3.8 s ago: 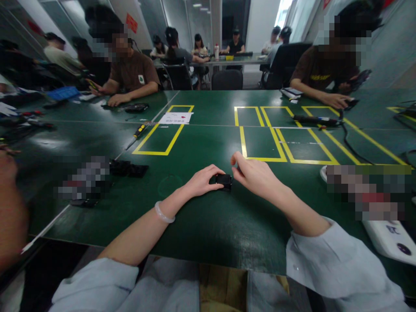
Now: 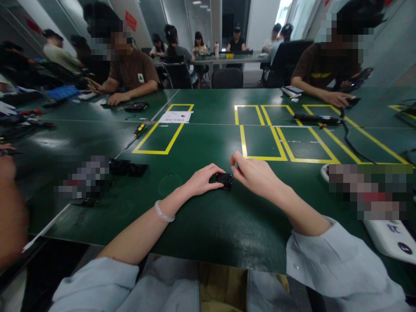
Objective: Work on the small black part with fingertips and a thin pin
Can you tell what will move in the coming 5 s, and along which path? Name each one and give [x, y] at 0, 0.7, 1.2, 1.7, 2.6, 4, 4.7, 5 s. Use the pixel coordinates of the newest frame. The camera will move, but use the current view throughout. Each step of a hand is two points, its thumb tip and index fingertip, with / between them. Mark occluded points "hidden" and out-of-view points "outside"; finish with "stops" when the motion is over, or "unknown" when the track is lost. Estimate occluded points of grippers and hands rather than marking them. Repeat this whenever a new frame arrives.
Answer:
right hand: [233, 168]/[233, 165] [233, 168]/[233, 166] [232, 169]/[233, 166] [235, 167]/[233, 165] [235, 168]/[233, 165] [224, 161]/[230, 162] [229, 164]/[229, 163] [224, 165]/[230, 165]

